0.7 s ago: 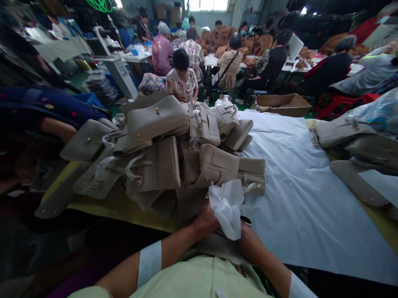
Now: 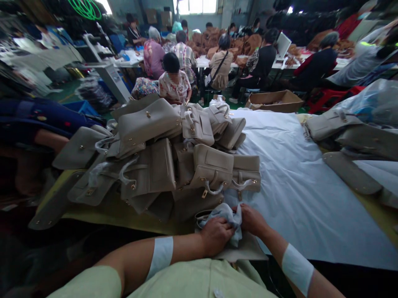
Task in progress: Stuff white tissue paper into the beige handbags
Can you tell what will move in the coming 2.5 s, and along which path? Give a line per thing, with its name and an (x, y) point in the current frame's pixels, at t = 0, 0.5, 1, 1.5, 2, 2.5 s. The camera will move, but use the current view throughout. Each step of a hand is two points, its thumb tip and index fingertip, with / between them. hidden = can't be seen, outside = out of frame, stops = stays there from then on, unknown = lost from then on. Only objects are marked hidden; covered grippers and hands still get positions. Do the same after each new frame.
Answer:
beige handbag: (233, 243) (230, 243) (230, 241) (231, 242) (227, 242) (224, 241)
left hand: (232, 237)/(235, 233) (231, 240)/(229, 234) (230, 231)/(230, 225) (235, 240)/(231, 233) (226, 244)/(219, 235) (219, 245)/(211, 235)
right hand: (238, 220)/(233, 219) (233, 215)/(229, 216) (231, 216)/(229, 215) (231, 216)/(228, 215) (235, 226)/(230, 217) (229, 228)/(225, 227)

